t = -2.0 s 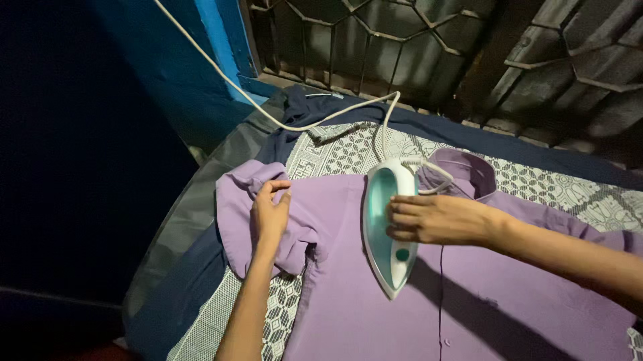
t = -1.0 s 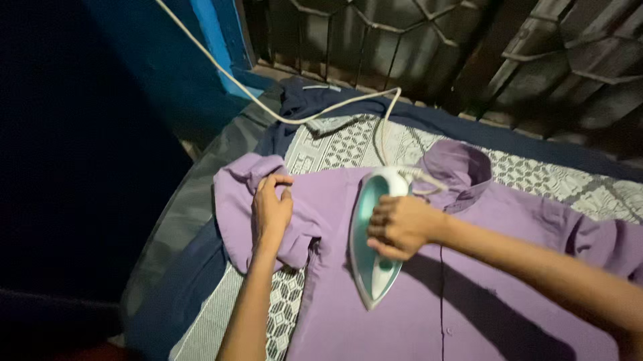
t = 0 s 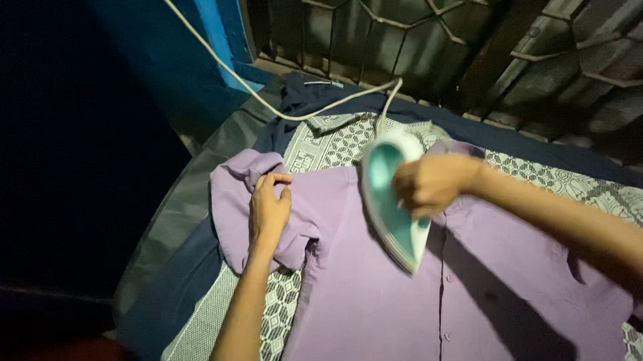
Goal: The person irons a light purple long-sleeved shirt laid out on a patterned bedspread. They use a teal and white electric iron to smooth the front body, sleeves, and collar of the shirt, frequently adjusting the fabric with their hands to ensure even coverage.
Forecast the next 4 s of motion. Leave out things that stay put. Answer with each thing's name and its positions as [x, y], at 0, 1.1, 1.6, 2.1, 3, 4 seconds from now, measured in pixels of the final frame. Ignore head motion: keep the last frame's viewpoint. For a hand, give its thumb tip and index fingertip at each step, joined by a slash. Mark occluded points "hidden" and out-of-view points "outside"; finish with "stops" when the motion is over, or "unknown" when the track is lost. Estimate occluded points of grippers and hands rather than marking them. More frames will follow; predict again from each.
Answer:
teal and white electric iron: [396, 199] [410, 203] [411, 187] [403, 198] [377, 197] [371, 195]
right hand: [408, 221]/[412, 205] [420, 215]/[434, 203] [416, 201]/[430, 191] [400, 204]/[403, 192] [378, 208]/[385, 198] [372, 199]/[381, 190]

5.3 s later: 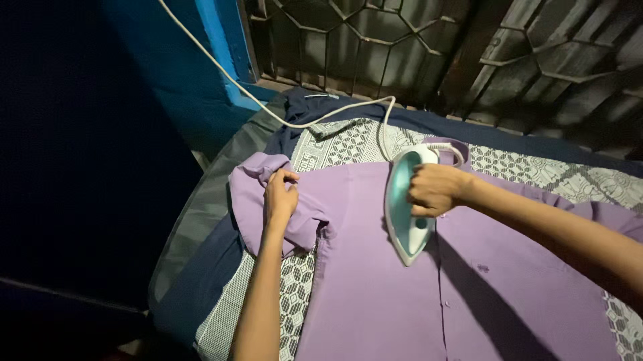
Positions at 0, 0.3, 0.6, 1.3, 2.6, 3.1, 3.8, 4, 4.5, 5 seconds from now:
teal and white electric iron: [411, 204] [415, 217] [414, 210] [414, 203] [419, 255] [408, 216] [381, 202] [373, 194] [369, 212] [374, 261]
light purple long-sleeved shirt: [434, 263] [435, 268] [435, 268] [435, 268] [435, 268] [435, 268] [435, 268] [435, 268] [435, 268] [433, 281]
left hand: [294, 185]/[294, 177] [327, 194]/[332, 190] [372, 220]/[364, 199] [371, 220]/[365, 196] [351, 228]/[343, 200] [334, 227]/[340, 202] [320, 209]/[322, 185] [320, 208]/[322, 184] [328, 211]/[322, 191] [327, 247]/[312, 262]
right hand: [412, 210]/[431, 200] [420, 223]/[432, 213] [420, 219]/[423, 207] [422, 211]/[425, 200] [433, 271]/[435, 258] [412, 225]/[417, 213] [381, 203]/[381, 195] [375, 196]/[375, 188] [357, 217]/[363, 206] [366, 272]/[376, 259]

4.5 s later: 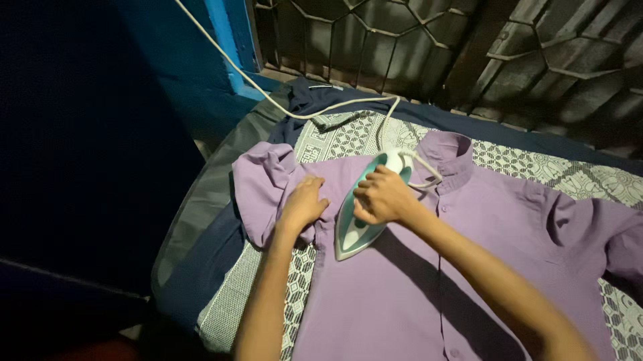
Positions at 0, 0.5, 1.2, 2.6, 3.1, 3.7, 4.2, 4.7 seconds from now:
teal and white electric iron: [369, 204] [372, 253] [372, 251] [366, 255] [358, 248] [353, 232] [354, 233] [360, 235]
light purple long-sleeved shirt: [432, 259] [431, 273] [427, 271] [430, 272] [431, 271] [439, 272] [440, 271] [437, 276]
left hand: [326, 201]/[321, 181] [326, 238]/[310, 253] [319, 255]/[307, 255] [321, 232]/[310, 236] [312, 234]/[306, 238] [272, 219]/[288, 227] [271, 219]/[286, 226] [276, 222]/[291, 229]
right hand: [356, 208]/[362, 197] [364, 263]/[375, 250] [358, 259]/[368, 246] [353, 267]/[361, 251] [342, 257]/[351, 242] [333, 239]/[345, 224] [330, 242]/[343, 228] [338, 242]/[353, 229]

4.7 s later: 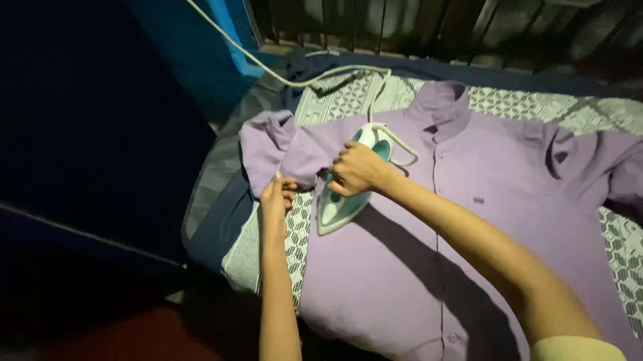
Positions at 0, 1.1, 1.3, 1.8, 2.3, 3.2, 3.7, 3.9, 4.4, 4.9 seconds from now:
teal and white electric iron: [353, 178] [403, 214] [407, 192] [409, 171] [405, 166] [374, 139] [379, 160] [398, 193] [412, 199] [411, 189]
left hand: [278, 176]/[292, 183] [350, 215]/[338, 191] [349, 213]/[336, 190] [348, 212]/[336, 188] [348, 211]/[334, 187] [342, 207]/[333, 187] [340, 208]/[332, 186] [340, 210]/[330, 188] [367, 198]/[356, 175] [357, 200]/[351, 176]
right hand: [333, 186]/[346, 174] [411, 235]/[405, 217] [414, 210]/[411, 193] [413, 186]/[411, 173] [410, 179]/[408, 165] [378, 149]/[373, 137] [376, 168]/[373, 158] [397, 206]/[392, 192] [414, 213]/[411, 199] [409, 201]/[408, 188]

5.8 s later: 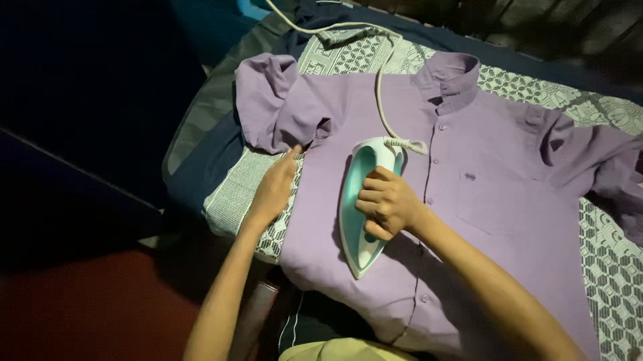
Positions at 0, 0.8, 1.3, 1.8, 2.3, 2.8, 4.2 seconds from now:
teal and white electric iron: [369, 205] [328, 187] [338, 190] [392, 201] [408, 184] [407, 169] [399, 182]
left hand: [293, 165]/[296, 151] [240, 148]/[273, 136] [253, 149]/[278, 142] [337, 191]/[327, 169] [347, 201]/[335, 175] [346, 200]/[335, 172] [330, 189]/[317, 168]
right hand: [369, 227]/[370, 209] [313, 202]/[321, 187] [319, 204]/[329, 188] [385, 216]/[393, 202] [409, 201]/[408, 183] [410, 184]/[408, 169] [400, 199]/[399, 185]

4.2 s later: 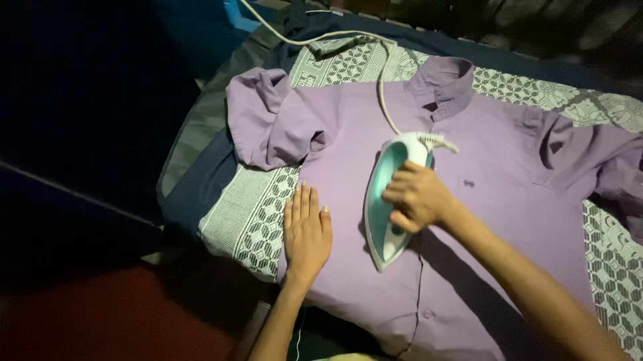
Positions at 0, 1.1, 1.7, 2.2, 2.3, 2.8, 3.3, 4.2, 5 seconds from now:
teal and white electric iron: [395, 199] [376, 135] [410, 204] [506, 192] [502, 194] [496, 179] [476, 172] [477, 197] [487, 163]
left hand: [325, 209]/[310, 188] [322, 210]/[310, 185] [334, 211]/[319, 189] [390, 205]/[375, 176] stops
right hand: [398, 216]/[396, 202] [368, 147]/[375, 134] [410, 221]/[406, 201] [505, 205]/[504, 186] [506, 204]/[507, 189] [495, 185]/[495, 173] [472, 179]/[477, 168] [467, 194]/[480, 194] [472, 146]/[481, 148]

